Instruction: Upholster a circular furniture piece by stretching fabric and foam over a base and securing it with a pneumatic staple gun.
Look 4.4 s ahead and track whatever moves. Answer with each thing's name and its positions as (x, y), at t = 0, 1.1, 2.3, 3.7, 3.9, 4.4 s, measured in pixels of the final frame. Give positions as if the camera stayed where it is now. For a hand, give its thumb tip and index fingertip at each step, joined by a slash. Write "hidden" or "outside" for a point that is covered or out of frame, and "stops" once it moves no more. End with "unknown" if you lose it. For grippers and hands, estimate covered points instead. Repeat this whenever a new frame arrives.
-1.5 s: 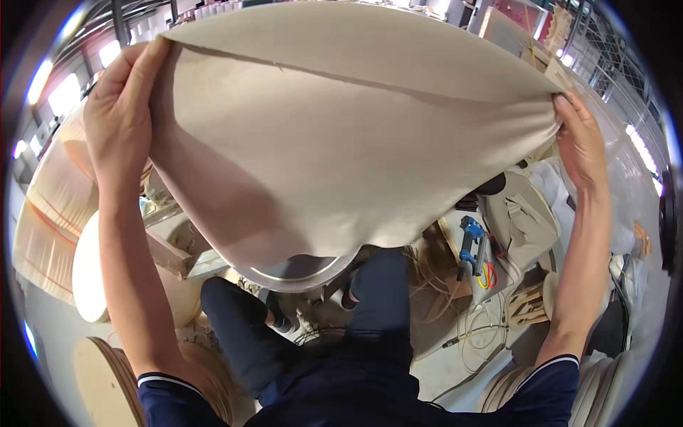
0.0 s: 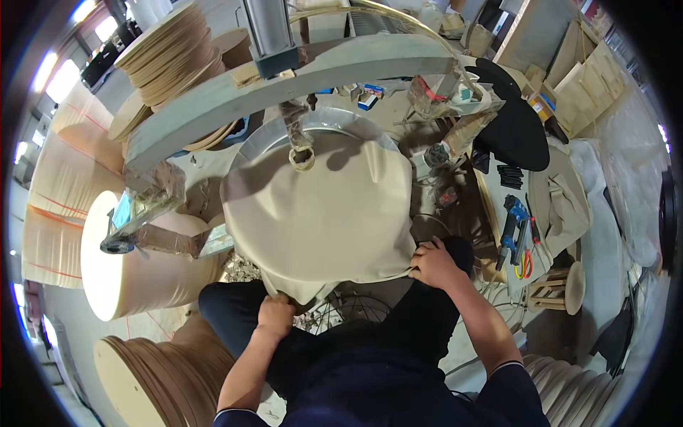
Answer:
beige fabric sheet: (318, 213) (322, 214) (328, 215) (321, 205) (321, 201) (323, 196)
left hand: (288, 315)/(288, 314) (241, 177)/(237, 177) (245, 175)/(243, 172) (247, 280)/(251, 275) (251, 276)/(253, 272) (239, 261)/(254, 252)
right hand: (412, 273)/(415, 267) (371, 160)/(369, 158) (370, 140)/(377, 136) (404, 248)/(402, 245) (399, 251)/(396, 247) (405, 232)/(399, 232)

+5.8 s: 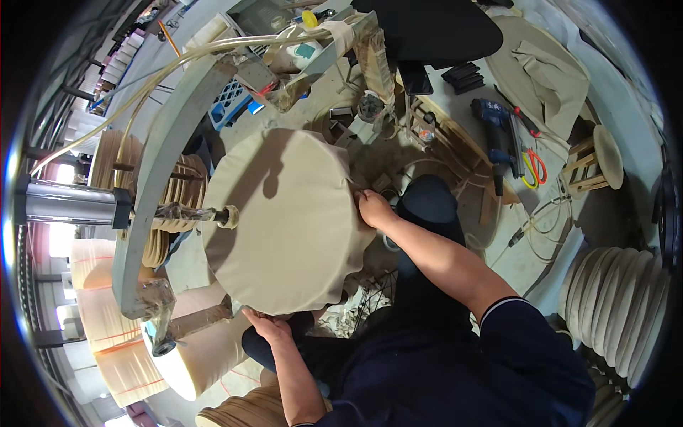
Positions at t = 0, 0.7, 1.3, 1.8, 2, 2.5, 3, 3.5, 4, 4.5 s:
beige fabric sheet: (286, 222) (285, 222) (289, 214) (287, 215) (284, 217) (287, 210) (285, 211) (279, 220) (273, 229) (276, 229)
left hand: (243, 311)/(254, 296) (238, 314)/(248, 303) (253, 304)/(253, 298) (219, 299)/(218, 306) (228, 304)/(236, 300) (235, 307)/(246, 292) (237, 305)/(248, 292) (252, 298)/(251, 293) (249, 286)/(249, 285) (255, 300)/(263, 290)
right hand: (355, 191)/(359, 198) (351, 178)/(352, 181) (364, 168)/(362, 179) (352, 165)/(351, 179) (349, 163)/(347, 178) (347, 165)/(345, 182) (349, 165)/(350, 181) (360, 173)/(358, 179) (364, 162)/(365, 173) (386, 166)/(386, 176)

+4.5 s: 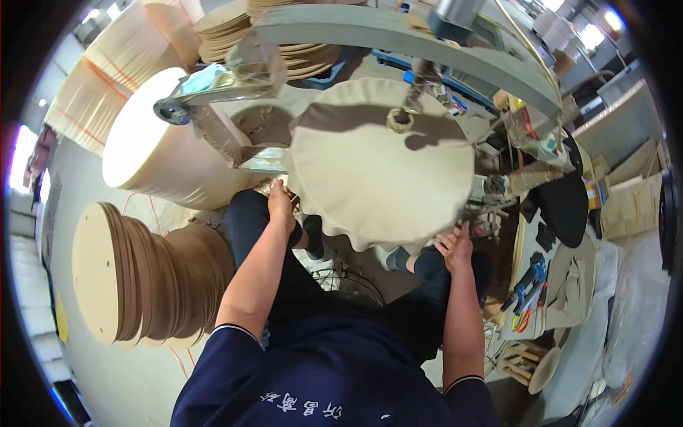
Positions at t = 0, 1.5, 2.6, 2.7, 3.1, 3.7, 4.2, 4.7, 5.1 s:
white foam disc: (142, 126) (142, 126) (142, 126) (142, 126) (142, 126) (141, 118) (65, 135) (86, 210) (176, 240)
left hand: (274, 179)/(285, 180) (287, 191)/(303, 190) (327, 218)/(326, 221) (321, 218)/(321, 216) (205, 185)/(184, 175) (161, 164)/(149, 140) (63, 200)/(62, 194) (87, 320)/(77, 319) (121, 329)/(124, 307)
right hand: (467, 222)/(450, 224) (440, 233)/(413, 232) (460, 231)/(457, 227) (472, 225)/(473, 218) (481, 247)/(489, 239) (459, 264)/(473, 251) (454, 254)/(465, 244) (459, 259)/(467, 247) (379, 264)/(378, 244)

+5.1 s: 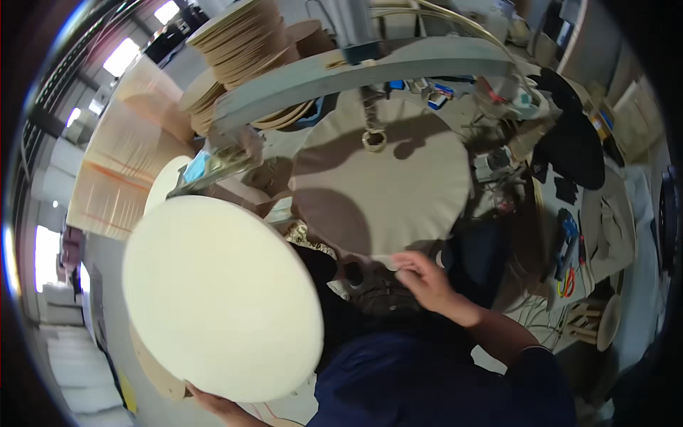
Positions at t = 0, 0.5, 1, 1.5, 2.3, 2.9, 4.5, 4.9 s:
beige fabric sheet: (381, 179) (381, 179) (381, 179) (381, 179) (381, 179) (381, 179) (387, 264) (387, 266)
white foam disc: (222, 299) (316, 251) (378, 176) (381, 179) (382, 178) hidden (375, 175) (375, 175)
left hand: (188, 382)/(188, 364) (208, 292)/(218, 279) (275, 198)/(277, 192) (294, 201)/(291, 187) (301, 197)/(294, 187) unknown
right hand: (399, 276)/(395, 258) (404, 241)/(405, 225) (462, 168)/(464, 163) (469, 161)/(467, 158) (464, 166)/(464, 162) (475, 184)/(476, 178) (427, 255)/(420, 246) (427, 260)/(424, 249)

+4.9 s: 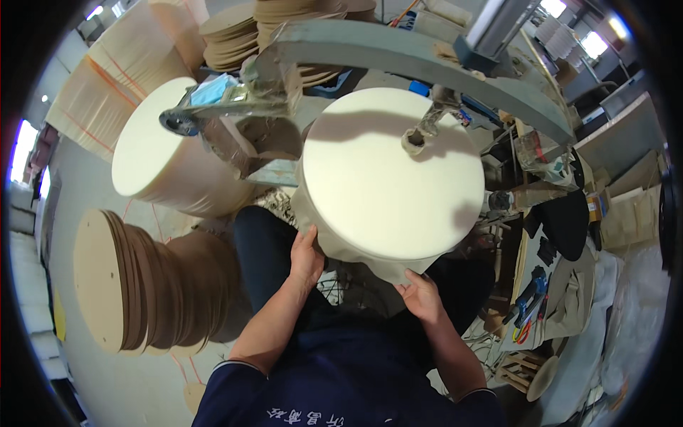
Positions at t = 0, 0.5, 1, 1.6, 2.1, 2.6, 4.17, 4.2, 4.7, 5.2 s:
beige fabric sheet: (368, 265) (364, 262) (335, 236) stops
round wooden board with holes: (98, 281) (98, 281) (98, 281) (97, 283) (111, 286) (106, 286) (296, 249) (303, 247) (353, 218) (398, 176)
left hand: (312, 226)/(317, 218) (301, 225)/(311, 218) (204, 250)/(185, 239) (135, 319)/(115, 308) (170, 320)/(152, 307) (132, 338)/(120, 318) (197, 276)/(197, 260) (201, 270)/(200, 254) (232, 210)/(234, 198) (285, 153)/(285, 146)
right hand: (409, 271)/(409, 260) (400, 271)/(400, 264) (458, 266)/(467, 252) (457, 259)/(470, 246) (458, 256)/(467, 249) (457, 259)/(464, 252) (409, 236)/(406, 218) (415, 236)/(412, 219) (450, 230)/(452, 220) (474, 198)/(478, 190)

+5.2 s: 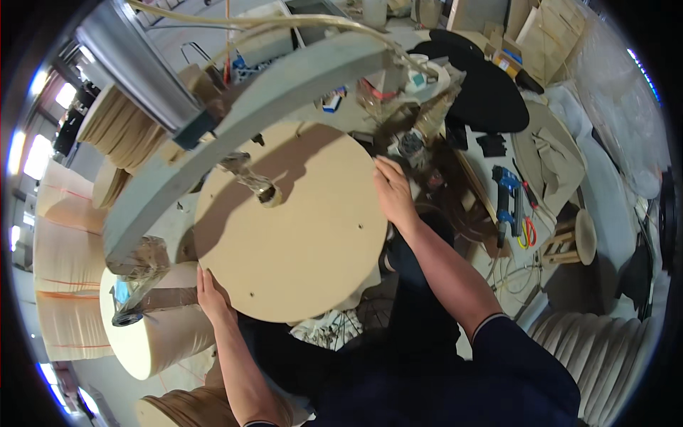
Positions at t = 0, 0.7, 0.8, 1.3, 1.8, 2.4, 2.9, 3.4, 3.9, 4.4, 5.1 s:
beige fabric sheet: (365, 286) (365, 286) (365, 286) (365, 286) (365, 286) (365, 286) (365, 286) (292, 327) (323, 309) stops
round wooden board with holes: (291, 221) (297, 216) (296, 217) (294, 216) (291, 214) (293, 215) (316, 196) (313, 199) (297, 224) (306, 228) (303, 226)
left hand: (206, 272)/(205, 264) (208, 263)/(206, 253) (208, 262)/(206, 252) (212, 260)/(209, 252) (217, 260)/(214, 252) (266, 294)/(248, 289) (241, 297)/(235, 294) (246, 293)/(254, 295) (218, 256)/(205, 246) (224, 236)/(212, 224) (222, 235)/(210, 222)
right hand: (375, 173)/(376, 162) (374, 165)/(373, 157) (373, 165)/(373, 158) (372, 163)/(370, 155) (374, 156)/(372, 149) (368, 141)/(370, 128) (369, 139)/(371, 127) (367, 139)/(370, 130) (363, 143)/(364, 128) (343, 159)/(350, 135) (341, 157)/(348, 134)

